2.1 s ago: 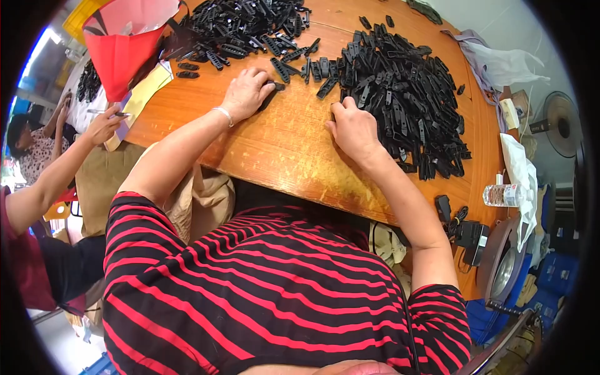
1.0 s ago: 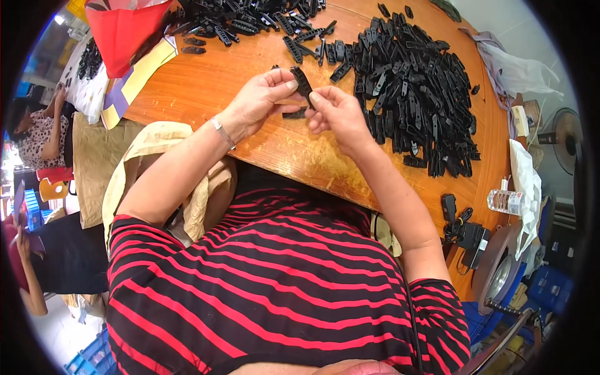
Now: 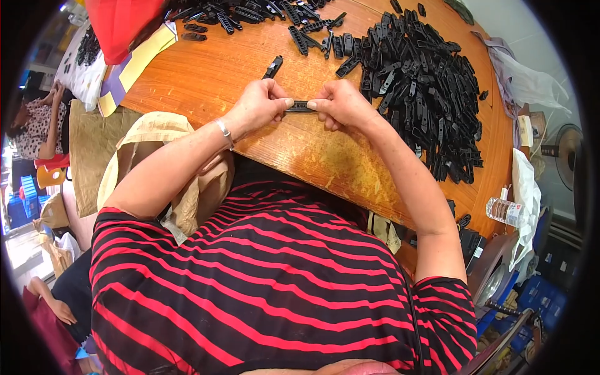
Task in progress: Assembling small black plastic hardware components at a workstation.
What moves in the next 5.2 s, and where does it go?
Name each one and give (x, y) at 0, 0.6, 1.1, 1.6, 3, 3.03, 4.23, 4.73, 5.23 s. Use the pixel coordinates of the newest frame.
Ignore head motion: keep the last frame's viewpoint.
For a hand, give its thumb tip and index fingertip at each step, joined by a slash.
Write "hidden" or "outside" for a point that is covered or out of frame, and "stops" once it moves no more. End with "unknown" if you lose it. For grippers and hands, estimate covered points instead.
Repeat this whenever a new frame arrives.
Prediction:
brown paper sack: (169, 173) (169, 173) (169, 173) (169, 173) (169, 173) (169, 173) (169, 173) (158, 185) (159, 174)
black ribbed plastic clip lever: (273, 67) (273, 67) (273, 67) (273, 67) (297, 102) (297, 102) hidden hidden hidden
black flat plastic clip base: hidden hidden (349, 66) (316, 82) (295, 104) (296, 105) hidden hidden hidden
left hand: (293, 99)/(284, 101) (284, 105)/(276, 104) (137, 190)/(131, 185) (223, 74)/(212, 71) (294, 90)/(286, 92) (294, 91)/(285, 93) (136, 195)/(127, 194) (182, 161)/(163, 138) (173, 150)/(155, 123)
right hand: (309, 101)/(319, 107) (309, 111)/(323, 112) (359, 67)/(354, 57) (326, 88)/(329, 78) (308, 98)/(314, 101) (307, 98)/(314, 101) (322, 104)/(324, 109) (328, 105)/(330, 108) (220, 185)/(210, 177)

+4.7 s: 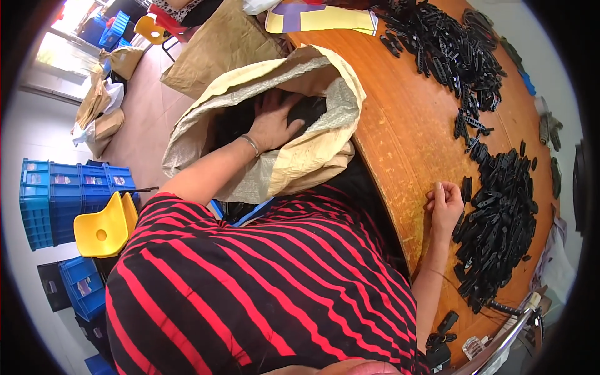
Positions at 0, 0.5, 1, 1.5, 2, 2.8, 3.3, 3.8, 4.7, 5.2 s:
brown paper sack: (267, 122) (270, 113) (271, 119) (278, 125) (316, 128) stops
black flat plastic clip base: hidden hidden hidden hidden hidden hidden hidden (459, 192) (446, 193) (428, 179)
left hand: (301, 122)/(302, 92) (296, 107)/(300, 75) (296, 131)/(308, 102) (263, 158)/(289, 135) (429, 41)/(429, 38) (413, 48)/(399, 41) (435, 90)/(432, 79) (398, 106)/(406, 88) (402, 123)/(408, 111) (414, 118)/(416, 111)
right hand: (438, 181)/(437, 184) (346, 173)/(351, 161) (302, 160)/(289, 157) (307, 191)/(298, 166) (430, 198)/(444, 185) (429, 198)/(436, 191) (448, 201)/(458, 193) (446, 204)/(453, 195) (441, 209)/(446, 203) (435, 190)/(438, 178)

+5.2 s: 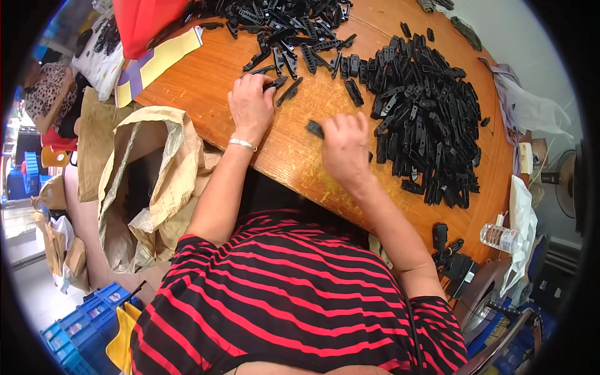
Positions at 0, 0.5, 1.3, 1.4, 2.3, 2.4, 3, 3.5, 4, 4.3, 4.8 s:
black ribbed plastic clip lever: (276, 83) (292, 119) (304, 125) (304, 125) (142, 173) (108, 176) hidden hidden hidden hidden hidden
black flat plastic clip base: (316, 129) (296, 131) (306, 129) (306, 129) (175, 163) (125, 171) hidden hidden hidden hidden hidden
black ribbed plastic clip lever: (290, 91) (290, 91) (290, 91) (290, 91) (290, 91) (290, 91) (290, 91) (297, 90) (319, 116) (322, 133) (324, 135)
black flat plastic clip base: hidden (366, 153) hidden hidden (365, 157) (364, 154) (322, 145) (319, 137) (320, 138) stops
left hand: (271, 86)/(267, 79) (287, 122)/(286, 115) (299, 115)/(294, 115) (298, 114)/(294, 115) (152, 171)/(145, 174) (111, 183)/(107, 185) (298, 114)/(295, 100) (296, 104)/(288, 97) (320, 112)/(310, 98) (319, 121)/(315, 119) (318, 124)/(311, 123)
right hand: (332, 133)/(325, 121) (308, 128)/(305, 124) (315, 123)/(325, 128) (314, 123)/(325, 127) (362, 163)/(365, 148) (363, 160)/(366, 146) (324, 137)/(329, 136) (323, 125)/(331, 122) (334, 126)/(334, 128) (333, 135)/(335, 139) (332, 137)/(340, 143)

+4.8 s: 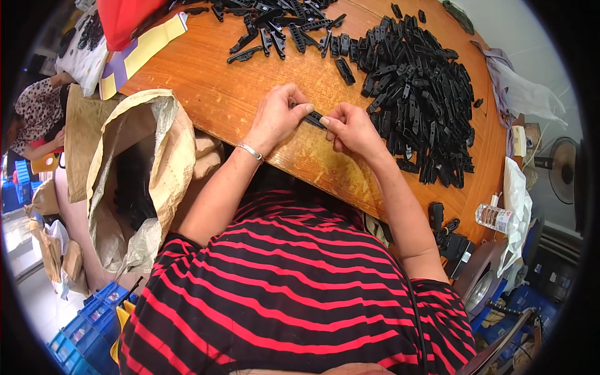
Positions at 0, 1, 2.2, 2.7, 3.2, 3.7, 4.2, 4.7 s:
black ribbed plastic clip lever: (314, 116) (309, 133) hidden hidden hidden hidden hidden hidden
black flat plastic clip base: (313, 122) (308, 139) hidden hidden hidden hidden hidden hidden
black ribbed plastic clip lever: (244, 54) (244, 54) (244, 54) (257, 65) (287, 93) (295, 108) (299, 106) (301, 117)
black flat plastic clip base: hidden hidden (321, 118) (290, 108) (293, 111) (295, 113) (300, 111) (302, 118)
left hand: (307, 106)/(300, 104) (301, 137)/(300, 126) (267, 74)/(264, 52) (259, 77)/(250, 71) (293, 85)/(283, 77) (291, 95)/(285, 96) (295, 96)/(283, 97) (294, 102)/(284, 93)
right hand: (323, 118)/(331, 124) (321, 138)/(326, 130) (332, 134)/(331, 133) (305, 119)/(302, 112) (303, 106)/(306, 104) (306, 107)/(310, 113) (308, 106)/(318, 108) (314, 113)/(320, 110)

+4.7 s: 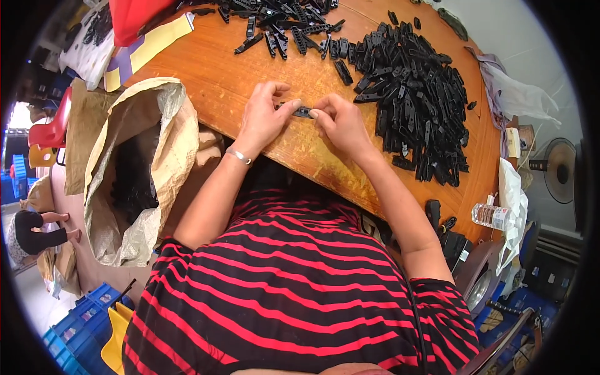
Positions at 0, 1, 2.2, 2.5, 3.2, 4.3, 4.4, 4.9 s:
black ribbed plastic clip lever: (302, 111) (301, 134) hidden hidden hidden hidden hidden hidden
black flat plastic clip base: (302, 114) (299, 141) hidden hidden hidden hidden hidden hidden
black ribbed plastic clip lever: hidden hidden (274, 50) (284, 68) (301, 111) (288, 123) (213, 122) hidden
black flat plastic clip base: hidden hidden (291, 111) (298, 114) (300, 117) (288, 130) (216, 131) hidden
black flat plastic clip base: (343, 72) (343, 72) (343, 72) (343, 72) (343, 72) (343, 72) (343, 72) (322, 78)
left hand: (295, 99)/(285, 91) (299, 147)/(295, 131) (267, 53)/(272, 45) (277, 74)/(275, 66) (293, 101)/(287, 102) (275, 117)/(265, 113) (185, 134)/(172, 133) (270, 98)/(271, 85)
right hand: (314, 110)/(319, 108) (310, 145)/(314, 128) (299, 111)/(301, 107) (305, 95)/(306, 87) (310, 110)/(313, 113) (311, 112)/(319, 114) (331, 90)/(340, 90) (325, 87)/(329, 79)

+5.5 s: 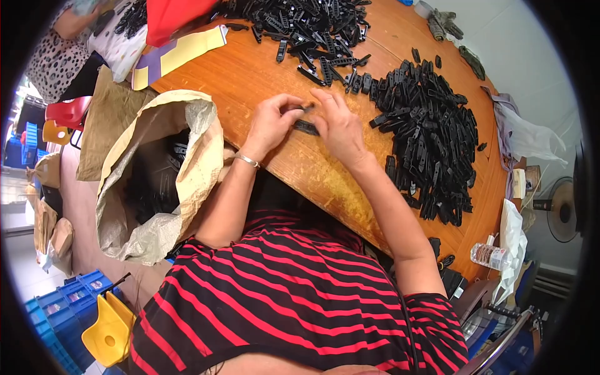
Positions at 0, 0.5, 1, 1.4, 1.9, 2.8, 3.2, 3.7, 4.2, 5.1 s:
black ribbed plastic clip lever: (302, 109) (314, 123) (307, 124) (309, 124) (168, 142) hidden hidden hidden hidden hidden
black flat plastic clip base: (306, 128) (306, 128) (305, 130) (307, 130) (177, 153) hidden hidden hidden hidden hidden
black ribbed plastic clip lever: (310, 76) (310, 76) (310, 76) (310, 76) (310, 76) (312, 79) (307, 95) (324, 123) (320, 127) (317, 160)
black flat plastic clip base: hidden hidden hidden hidden (387, 165) (340, 130) (314, 130) (321, 132) (320, 133) (316, 165)
left hand: (296, 106)/(297, 100) (305, 113)/(300, 114) (302, 115)/(295, 115) (301, 116)/(292, 114) (162, 157)/(153, 158) (306, 81)/(308, 72) (309, 94)/(304, 89) (318, 110)/(313, 106) (312, 118)/(306, 118) (311, 159)/(307, 153)
right hand: (312, 115)/(314, 101) (323, 117)/(328, 124) (314, 121)/(327, 125) (313, 123)/(328, 125) (372, 163)/(383, 159) (341, 129)/(346, 118) (328, 130)/(335, 124) (335, 119)/(335, 123) (328, 123)/(335, 128) (337, 145)/(338, 150)

